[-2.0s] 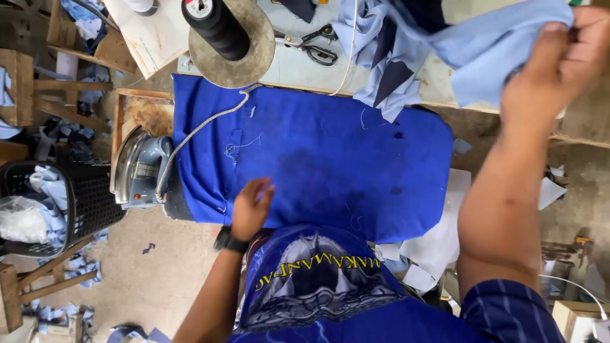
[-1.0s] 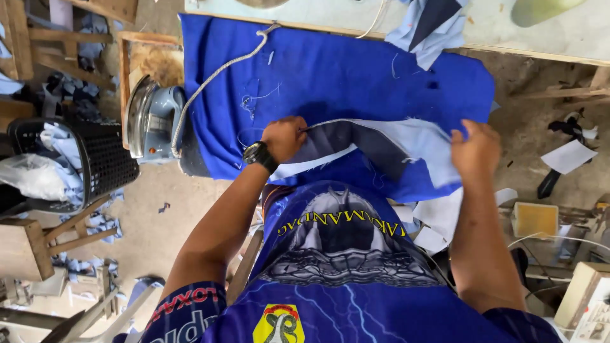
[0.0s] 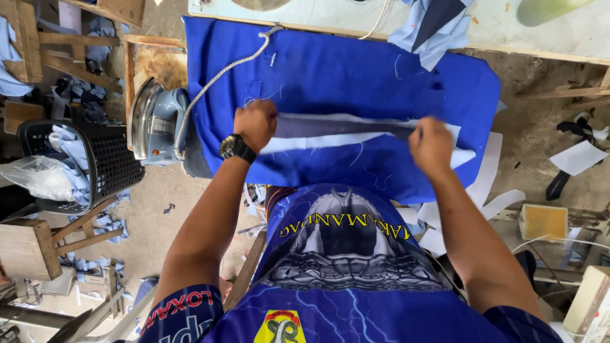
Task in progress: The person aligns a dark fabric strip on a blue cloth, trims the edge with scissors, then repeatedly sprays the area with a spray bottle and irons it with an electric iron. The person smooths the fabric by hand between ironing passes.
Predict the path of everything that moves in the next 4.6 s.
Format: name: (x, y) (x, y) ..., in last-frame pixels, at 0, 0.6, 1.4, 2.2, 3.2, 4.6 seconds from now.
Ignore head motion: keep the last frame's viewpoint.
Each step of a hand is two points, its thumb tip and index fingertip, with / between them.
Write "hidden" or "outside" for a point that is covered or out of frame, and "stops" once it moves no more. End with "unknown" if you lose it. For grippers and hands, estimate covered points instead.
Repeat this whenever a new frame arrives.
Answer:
light blue and navy fabric piece: (353, 131) (375, 110) (370, 143) (359, 162) (367, 150) (367, 149)
left hand: (272, 117)/(273, 115) (282, 139)/(281, 135) (300, 134)/(299, 132) (282, 129)/(282, 131) (281, 117)/(275, 115) (247, 117)/(243, 116)
right hand: (417, 130)/(419, 128) (427, 156)/(424, 150) (412, 149)/(411, 144) (451, 158)/(449, 156) (396, 157)/(413, 136) (386, 151)/(399, 138)

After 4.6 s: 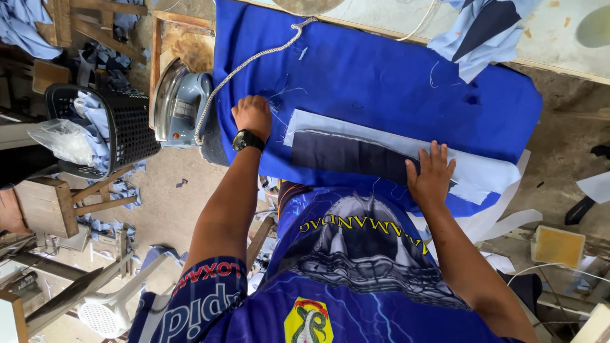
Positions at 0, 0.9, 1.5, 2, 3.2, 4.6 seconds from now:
light blue and navy fabric piece: (386, 155) (386, 157) (393, 159) (391, 156) (372, 159) (372, 159)
black-handled scissors: hidden hidden hidden hidden (363, 51) (340, 152)
left hand: (267, 106)/(263, 104) (250, 114)/(251, 115) (290, 137)/(284, 138) (290, 120)/(282, 125) (287, 155)/(284, 146) (280, 121)/(281, 108)
right hand: (406, 160)/(422, 148) (424, 162)/(429, 162) (437, 168)/(440, 167) (437, 168)/(441, 169) (386, 37)/(388, 56) (349, 176)/(350, 160)

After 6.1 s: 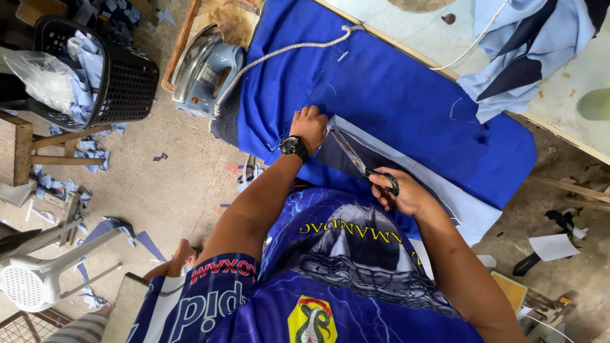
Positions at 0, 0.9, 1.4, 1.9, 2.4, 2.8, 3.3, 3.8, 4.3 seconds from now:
black-handled scissors: (362, 167) (359, 166) (364, 170) (362, 167) (366, 165) (360, 159) (400, 127) (448, 13) (462, 13)
left hand: (324, 127)/(322, 125) (325, 132)/(322, 131) (307, 123)/(304, 113) (309, 128)/(307, 127) (292, 132)/(291, 132) (306, 155)/(304, 155) (259, 179)/(253, 178) (234, 267)/(240, 241) (287, 164)/(283, 154)
right hand: (370, 177)/(368, 178) (366, 172)/(365, 174) (370, 183)/(367, 178) (368, 173)/(366, 174) (372, 182)/(368, 173) (365, 176)/(361, 168) (388, 149)/(396, 136) (433, 31)/(452, 6) (417, 65)/(413, 64)

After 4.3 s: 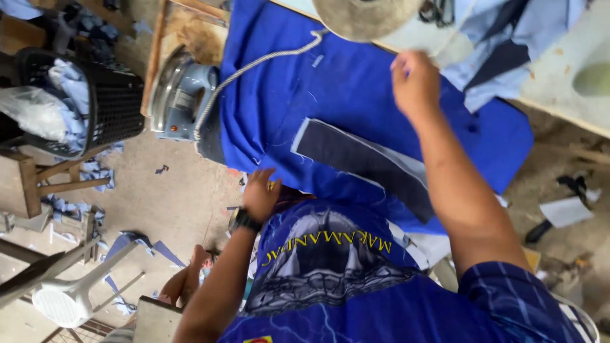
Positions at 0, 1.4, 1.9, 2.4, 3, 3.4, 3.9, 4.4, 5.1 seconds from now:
light blue and navy fabric piece: (372, 167) (418, 130) (403, 201) (398, 171) (392, 170) (396, 172) (402, 170) stops
spray bottle with green and white trigger: (593, 78) (593, 78) (593, 78) (593, 78) (593, 78) (593, 78) (430, 147) (387, 185) (376, 185)
left hand: (280, 179)/(275, 169) (346, 104)/(348, 102) (304, 144)/(302, 149) (330, 126)/(329, 108) (319, 136)/(306, 115) (312, 148)/(309, 133) (407, 183)/(402, 128) (365, 199)/(356, 183) (276, 189)/(269, 192)
right hand: (399, 65)/(395, 64) (471, 173)/(471, 168) (520, 219)/(515, 216) (491, 174)/(504, 164) (438, 159)/(441, 159) outside (450, 150)/(450, 140) (367, 179)/(373, 150) (352, 177)/(358, 169)

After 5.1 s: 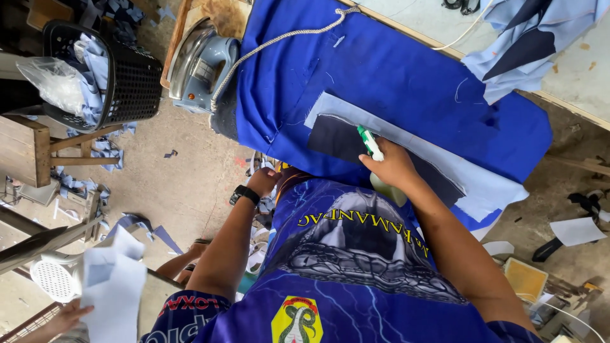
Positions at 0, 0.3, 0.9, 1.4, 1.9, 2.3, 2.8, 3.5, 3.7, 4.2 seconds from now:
spray bottle with green and white trigger: (384, 173) (397, 181) (445, 218) (447, 224) (434, 211) (430, 205) (418, 197) (366, 176) (352, 170) (322, 154)
left hand: (283, 172)/(275, 175) (276, 177)/(269, 181) (279, 171)/(271, 173) (278, 173)/(270, 177) (276, 177)/(269, 181) (275, 178)/(268, 181) (270, 177)/(264, 180) (227, 159)/(222, 165) (213, 157)/(210, 162) (207, 152)/(202, 157)
right hand: (361, 156)/(369, 150) (370, 162)/(379, 152) (433, 189)/(441, 188) (446, 193)/(455, 195) (423, 181)/(433, 179) (414, 177)/(424, 170) (404, 166)/(414, 160) (364, 149)/(380, 151) (357, 144)/(365, 150) (328, 131)/(342, 136)

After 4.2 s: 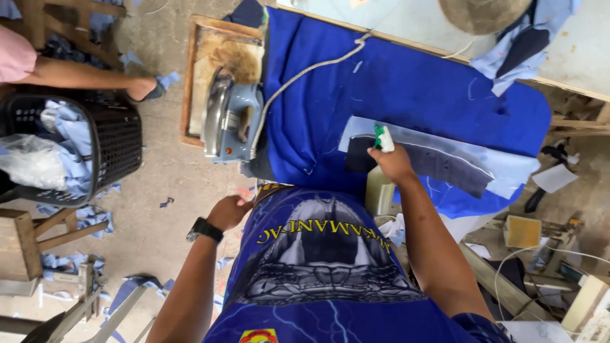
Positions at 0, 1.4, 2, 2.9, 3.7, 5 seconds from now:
light blue and navy fabric piece: (434, 160) (434, 160) (434, 160) (434, 160) (434, 160) (413, 157)
spray bottle with green and white trigger: (381, 177) (433, 201) (486, 208) outside outside outside
blue electric iron: (233, 117) (285, 137) (449, 162) (465, 191) (495, 152) (484, 148)
left hand: (256, 201)/(245, 206) (278, 134)/(274, 151) (426, 153)/(421, 168) (425, 169)/(431, 181) (523, 177)/(488, 150) (389, 157)/(387, 132)
right hand: (368, 151)/(378, 152) (439, 169)/(444, 173) (484, 178)/(481, 177) outside (480, 150)/(474, 133) (464, 150)/(468, 131)

